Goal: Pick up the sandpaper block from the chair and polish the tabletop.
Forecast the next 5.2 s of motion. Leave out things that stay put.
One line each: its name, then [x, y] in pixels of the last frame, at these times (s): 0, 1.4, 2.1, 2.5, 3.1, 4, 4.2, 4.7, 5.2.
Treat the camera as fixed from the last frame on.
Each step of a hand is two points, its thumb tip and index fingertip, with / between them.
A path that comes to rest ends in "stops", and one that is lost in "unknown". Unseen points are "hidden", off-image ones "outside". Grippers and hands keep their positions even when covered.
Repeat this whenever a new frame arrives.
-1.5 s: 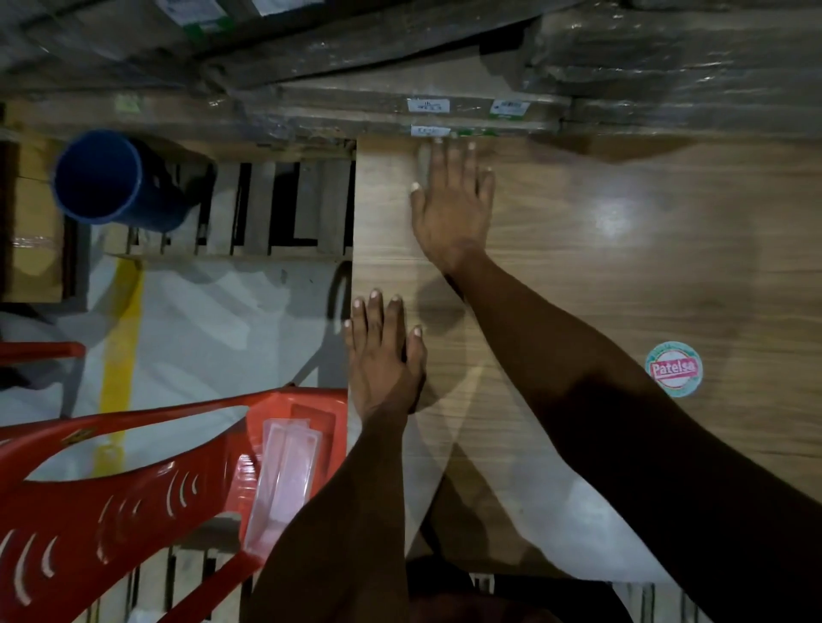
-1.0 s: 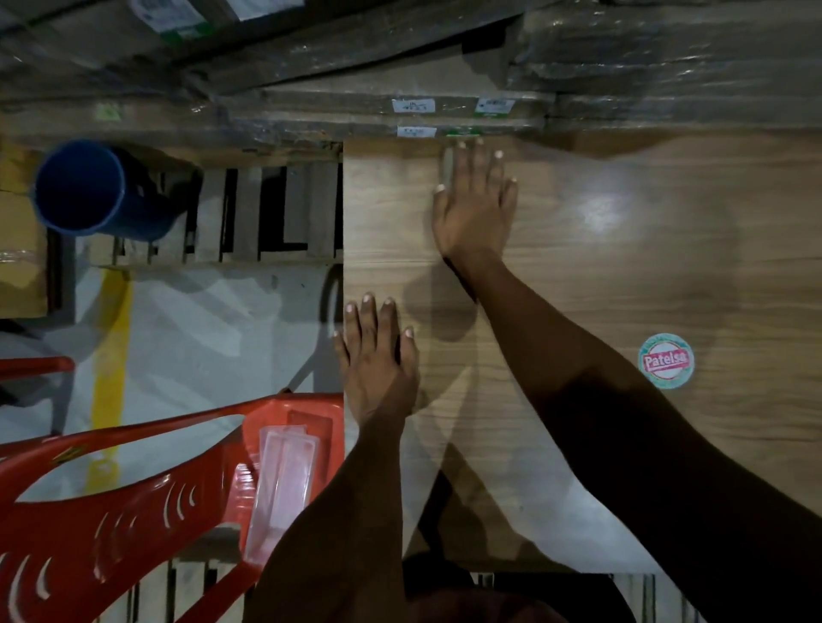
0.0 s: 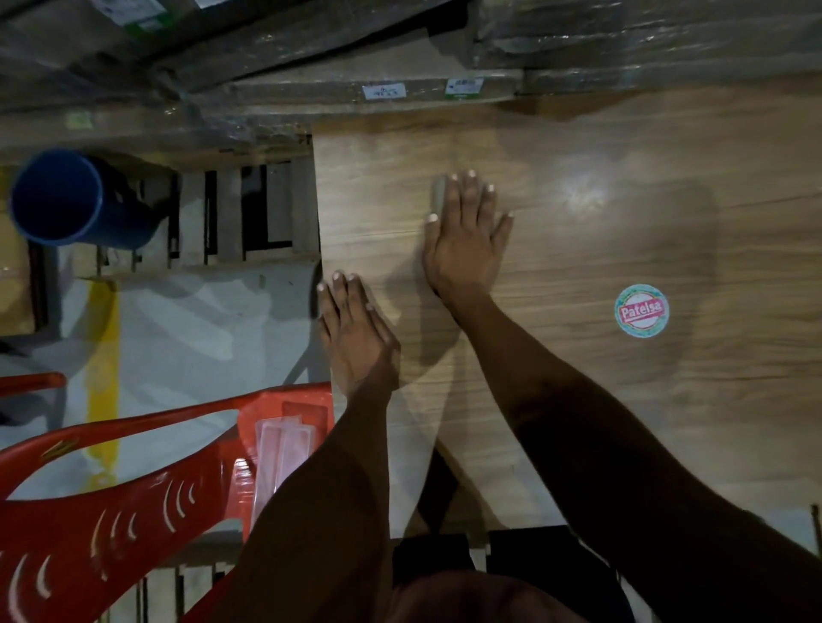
grey sandpaper block: [453, 204] [448, 285] [421, 343] [444, 360] [465, 387] [469, 456] [432, 490] [447, 506] [481, 499]
left hand: [366, 306]/[346, 276] [362, 319]/[343, 282] [365, 371]/[349, 336] [369, 391]/[352, 356] [366, 391]/[352, 356] [367, 393]/[351, 360] [368, 395]/[350, 361] [398, 409]/[391, 374] [402, 409]/[394, 375]
right hand: [439, 217]/[461, 180] [432, 303]/[448, 262] [408, 365]/[409, 319] [429, 379]/[443, 334] [448, 403]/[470, 363] [452, 472]/[477, 432] [414, 523]/[416, 476] [428, 534]/[432, 490] [467, 528]/[477, 479]

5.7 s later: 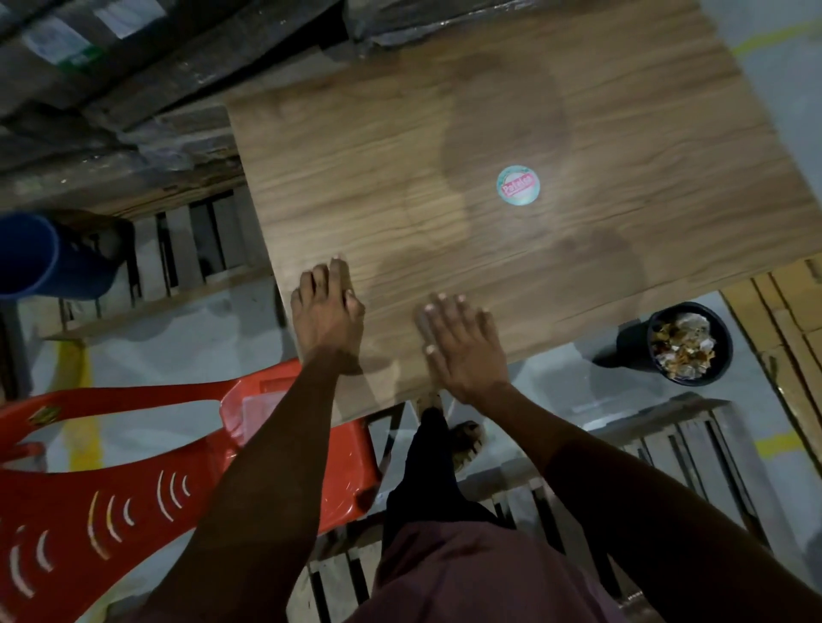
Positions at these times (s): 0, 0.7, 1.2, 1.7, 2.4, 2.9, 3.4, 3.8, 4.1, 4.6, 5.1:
grey sandpaper block: [441, 324] [403, 281] [390, 253] [379, 220] [373, 130] [345, 130] [331, 115] [337, 96] [358, 76] [363, 81] [399, 79]
left hand: [346, 294]/[330, 264] [343, 244]/[330, 228] [337, 220]/[325, 204] [325, 192]/[308, 190] [329, 189]/[303, 178] [326, 191]/[302, 179] [328, 194]/[303, 181] [339, 190]/[305, 180] stops
right hand: [432, 345]/[433, 307] [394, 307]/[388, 266] [381, 280]/[372, 241] [375, 242]/[368, 204] [361, 145]/[373, 112] [338, 150]/[340, 115] [326, 134]/[324, 102] [330, 112]/[329, 81] [348, 90]/[353, 62] [359, 93]/[358, 64] [390, 89]/[399, 60]

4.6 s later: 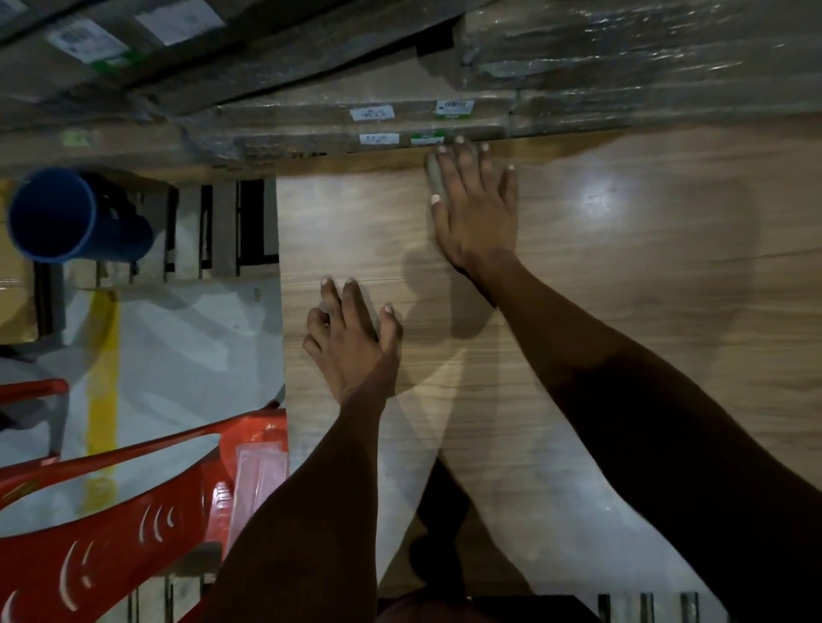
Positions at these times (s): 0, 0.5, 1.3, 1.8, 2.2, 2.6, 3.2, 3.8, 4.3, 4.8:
grey sandpaper block: [452, 176] [500, 183] [503, 260] [517, 298] [518, 340] [509, 370] [510, 413] [483, 472] [477, 516] [515, 554]
left hand: [386, 312]/[349, 287] [386, 312]/[351, 288] [387, 314]/[351, 290] [387, 314]/[352, 290] [394, 317]/[359, 293] [397, 322]/[360, 293] [401, 334]/[380, 306] [436, 411]/[409, 367] [433, 484]/[416, 435] [427, 511]/[414, 458]
right hand: [442, 195]/[452, 150] [485, 197]/[508, 156] [484, 280]/[507, 238] [497, 314]/[526, 275] [497, 359]/[526, 318] [490, 390]/[517, 349] [487, 436]/[515, 393] [462, 496]/[479, 447] [463, 541]/[476, 491] [497, 580]/[513, 529]

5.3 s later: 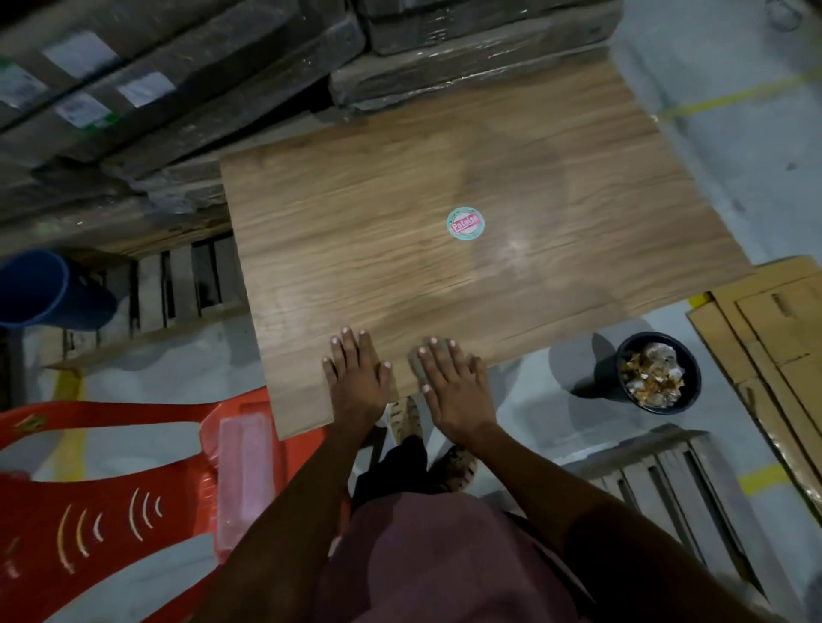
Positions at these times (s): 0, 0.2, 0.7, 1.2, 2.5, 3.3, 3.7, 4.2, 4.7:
grey sandpaper block: [434, 365] [459, 353] [465, 333] [447, 317] [432, 254] [421, 203] [427, 178] [420, 151] [413, 134]
left hand: [385, 362]/[359, 336] [391, 351]/[362, 334] [397, 307]/[381, 281] [398, 282]/[377, 260] [376, 228]/[371, 212] [373, 193]/[364, 179] [372, 181]/[363, 168] [369, 164]/[359, 152] [366, 152]/[357, 141]
right hand: [430, 385]/[429, 349] [448, 366]/[459, 333] [450, 346]/[464, 315] [438, 333]/[450, 300] [423, 272]/[428, 241] [411, 219]/[419, 190] [418, 191]/[426, 165] [413, 165]/[419, 139] [404, 146]/[412, 122]

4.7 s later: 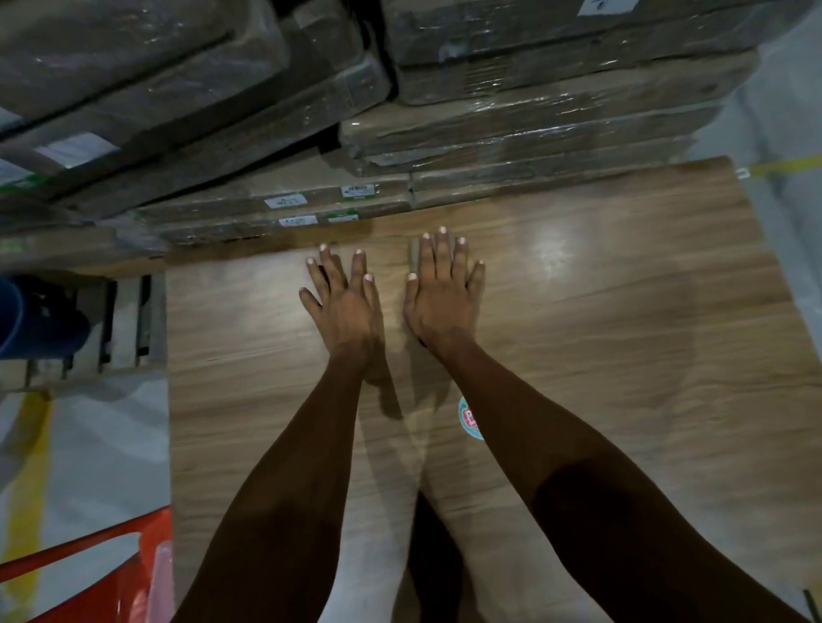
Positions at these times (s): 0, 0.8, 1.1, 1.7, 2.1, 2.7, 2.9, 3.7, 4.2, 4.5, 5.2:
grey sandpaper block: [432, 258] [418, 225] [420, 227] [476, 235] [481, 271] [512, 330] [470, 364] [522, 420] [529, 453] [490, 486] [549, 522]
left hand: [363, 278]/[354, 253] [365, 279]/[353, 251] [375, 281]/[354, 252] [392, 286]/[370, 257] [390, 284]/[369, 253] [408, 384]/[392, 347] [415, 402]/[395, 362] [413, 465]/[396, 421] [412, 463]/[393, 421] [412, 462]/[393, 421] [419, 486]/[394, 445]
right hand: [416, 276]/[433, 239] [407, 242]/[416, 206] [410, 247]/[417, 209] [466, 253]/[477, 217] [469, 292]/[480, 254] [496, 348]/[514, 309] [459, 390]/[470, 345] [500, 440]/[522, 397] [510, 471]/[533, 429] [473, 508]/[492, 460] [529, 546]/[551, 498]

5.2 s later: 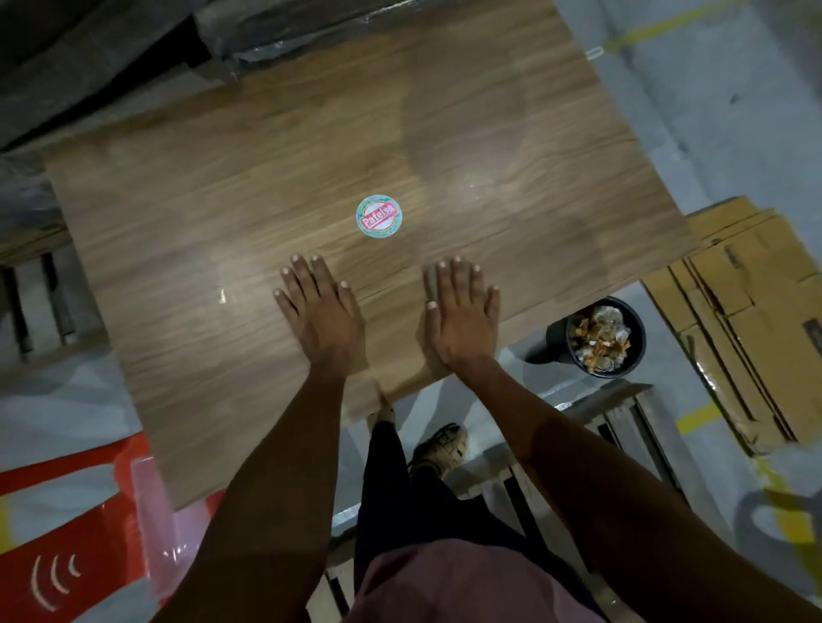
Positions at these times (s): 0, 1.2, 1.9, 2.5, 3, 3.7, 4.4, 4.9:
grey sandpaper block: [447, 284] [504, 324] [459, 317] [453, 273] [437, 245] [438, 172] [402, 145] [393, 121]
left hand: [338, 287]/[310, 263] [395, 353]/[365, 329] [406, 276]/[382, 255] [398, 250]/[378, 233] [390, 221]/[373, 199] [376, 189]/[348, 174] stops
right hand: [435, 304]/[446, 268] [495, 338]/[504, 302] [453, 343]/[453, 303] [449, 299]/[446, 259] [435, 272]/[426, 228] [430, 191]/[435, 153] [397, 167]/[395, 127] [390, 145]/[383, 108]

